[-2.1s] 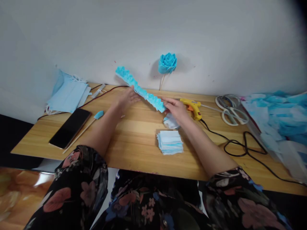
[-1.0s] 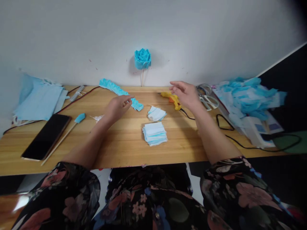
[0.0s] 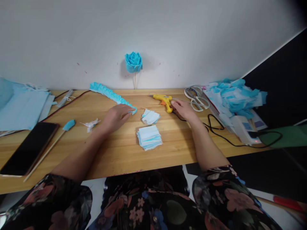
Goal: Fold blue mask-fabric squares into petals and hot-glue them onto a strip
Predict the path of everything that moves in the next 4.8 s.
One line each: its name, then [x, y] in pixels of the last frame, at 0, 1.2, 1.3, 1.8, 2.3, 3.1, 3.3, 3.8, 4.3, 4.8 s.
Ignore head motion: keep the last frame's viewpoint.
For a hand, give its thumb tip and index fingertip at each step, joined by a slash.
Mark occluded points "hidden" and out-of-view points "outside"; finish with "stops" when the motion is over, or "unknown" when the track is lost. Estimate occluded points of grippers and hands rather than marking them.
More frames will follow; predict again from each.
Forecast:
blue and white mask-fabric square: [150, 116] [150, 116] [150, 116] [149, 113] [146, 102] [157, 98] [157, 97] [144, 109] stops
left hand: [131, 113]/[135, 112] [133, 112]/[136, 111] [134, 112]/[137, 112] [132, 109]/[133, 112] [135, 111]/[137, 106] [140, 116]/[144, 104] [141, 117]/[146, 107] [141, 110]/[139, 112] [140, 110]/[134, 116] [138, 109]/[134, 115]
right hand: [172, 102]/[171, 108] [162, 109]/[157, 105] [158, 114]/[153, 110] [153, 113]/[152, 114] [149, 100]/[150, 101] [161, 91]/[161, 97] [163, 91]/[163, 95] [147, 103]/[148, 106] [146, 104]/[146, 109] [148, 102]/[145, 103]

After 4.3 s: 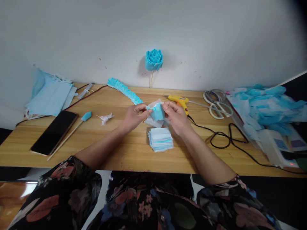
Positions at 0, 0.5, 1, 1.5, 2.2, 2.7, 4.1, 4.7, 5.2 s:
left hand: [155, 110]/[148, 116] [152, 108]/[148, 115] [154, 110]/[148, 117] [153, 108]/[149, 113] [154, 110]/[154, 112] [154, 109]/[151, 112] [156, 112]/[151, 119] [156, 113]/[153, 118] [152, 108]/[152, 114]
right hand: [162, 105]/[161, 110] [164, 102]/[160, 103] [162, 104]/[163, 107] [167, 101]/[160, 107] [158, 108]/[156, 106] [156, 111]/[152, 109] [158, 110]/[158, 112] [162, 107]/[161, 108] [164, 108]/[164, 109]

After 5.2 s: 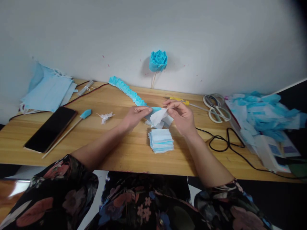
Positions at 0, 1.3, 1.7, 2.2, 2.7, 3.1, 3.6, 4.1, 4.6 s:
blue and white mask-fabric square: [158, 116] [158, 116] [156, 117] [156, 112] [155, 109] [154, 111] [153, 110] [154, 111] [154, 113]
left hand: [155, 109]/[153, 115] [158, 114]/[152, 121] [156, 107]/[155, 114] [155, 112]/[154, 103] [153, 109]/[151, 99] [154, 107]/[150, 112] [153, 106]/[148, 113] [151, 106]/[147, 113] [152, 109]/[146, 116]
right hand: [167, 109]/[166, 110] [161, 107]/[163, 108] [158, 109]/[160, 101] [165, 104]/[168, 90] [158, 110]/[160, 114] [156, 112]/[158, 114] [159, 110]/[157, 111] [160, 110]/[158, 110] [162, 109]/[159, 112]

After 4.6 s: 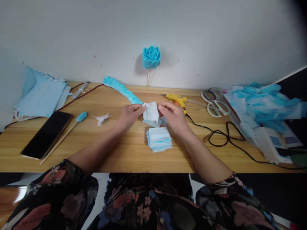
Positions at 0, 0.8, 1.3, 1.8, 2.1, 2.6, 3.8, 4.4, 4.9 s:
blue and white mask-fabric square: [151, 112] [150, 112] [149, 113] [151, 112] [152, 111] [155, 105] [156, 105] [151, 110] [149, 110]
left hand: [147, 107]/[143, 115] [150, 108]/[146, 112] [150, 107]/[145, 112] [149, 107]/[143, 116] [148, 108]/[145, 116] [145, 104]/[145, 105] [148, 110]/[145, 112] [152, 110]/[148, 108] [149, 107]/[143, 107]
right hand: [158, 107]/[156, 110] [157, 108]/[156, 112] [154, 110]/[153, 112] [158, 107]/[159, 109] [160, 104]/[161, 108] [163, 101]/[164, 106] [164, 99]/[165, 105] [157, 105]/[159, 110] [161, 102]/[155, 103]

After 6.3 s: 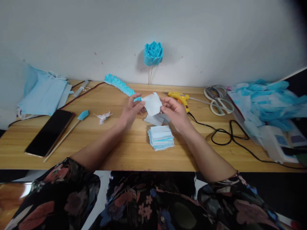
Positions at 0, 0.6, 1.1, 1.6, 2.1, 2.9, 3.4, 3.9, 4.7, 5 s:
blue and white mask-fabric square: [153, 103] [153, 107] [147, 106] [151, 111] [150, 112] [145, 111] [145, 111] [145, 112] [148, 112] [149, 113]
white-handled scissors: [220, 103] [220, 103] [220, 103] [220, 103] [220, 103] [220, 103] [221, 104] [205, 106] [172, 112] [168, 115]
left hand: [146, 102]/[141, 95] [155, 113]/[156, 104] [149, 103]/[148, 109] [154, 107]/[151, 113] unknown
right hand: [159, 107]/[157, 101] [159, 106]/[157, 100] [162, 102]/[160, 99] [162, 101]/[158, 104] [159, 106]/[159, 107] [221, 98]/[220, 96] [214, 104]/[217, 96] unknown

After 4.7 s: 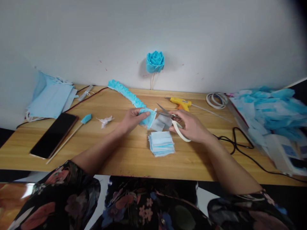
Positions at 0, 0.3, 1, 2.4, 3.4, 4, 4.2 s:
blue and white mask-fabric square: [149, 118] [150, 119] [150, 121] [149, 120] [141, 113] stops
white-handled scissors: [173, 119] [169, 121] [167, 123] [165, 122] [183, 111] [195, 143] [195, 145]
left hand: [153, 113]/[149, 118] [153, 115]/[152, 118] [155, 117]/[154, 119] [156, 119]/[155, 116] [150, 110]/[144, 113] stops
right hand: [167, 129]/[166, 116] [164, 130]/[164, 116] [163, 131]/[162, 118] [162, 130]/[162, 117] [175, 117]/[171, 108] [200, 141]/[198, 131] [194, 131]/[189, 131]

